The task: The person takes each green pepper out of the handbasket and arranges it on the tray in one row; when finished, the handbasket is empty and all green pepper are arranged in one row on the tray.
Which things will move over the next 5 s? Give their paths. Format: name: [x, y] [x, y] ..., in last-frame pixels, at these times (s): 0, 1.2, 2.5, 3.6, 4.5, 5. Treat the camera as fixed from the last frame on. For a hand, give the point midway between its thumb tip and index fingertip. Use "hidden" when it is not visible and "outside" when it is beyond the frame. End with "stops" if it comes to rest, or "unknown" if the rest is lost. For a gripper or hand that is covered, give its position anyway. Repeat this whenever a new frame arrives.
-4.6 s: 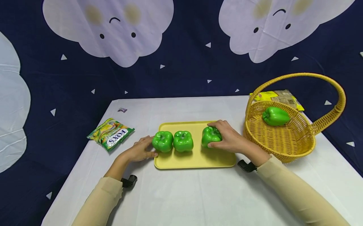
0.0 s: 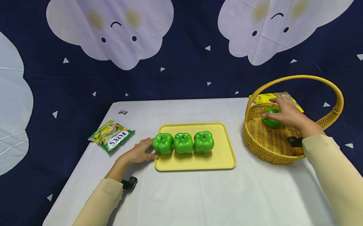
green bell pepper: [274, 119] [273, 118] [270, 121] [266, 115] [242, 126] [230, 134]
right hand: [268, 107] [270, 113] [267, 117] [265, 110] [244, 124] [232, 132]

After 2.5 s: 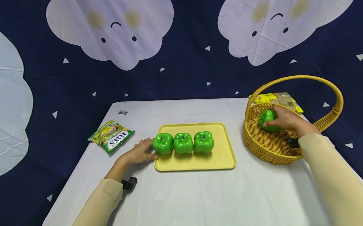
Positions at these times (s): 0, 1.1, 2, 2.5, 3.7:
green bell pepper: [270, 121] [266, 115] [241, 127] [230, 134] [224, 139]
right hand: [267, 117] [264, 110] [244, 124] [232, 132] [226, 138]

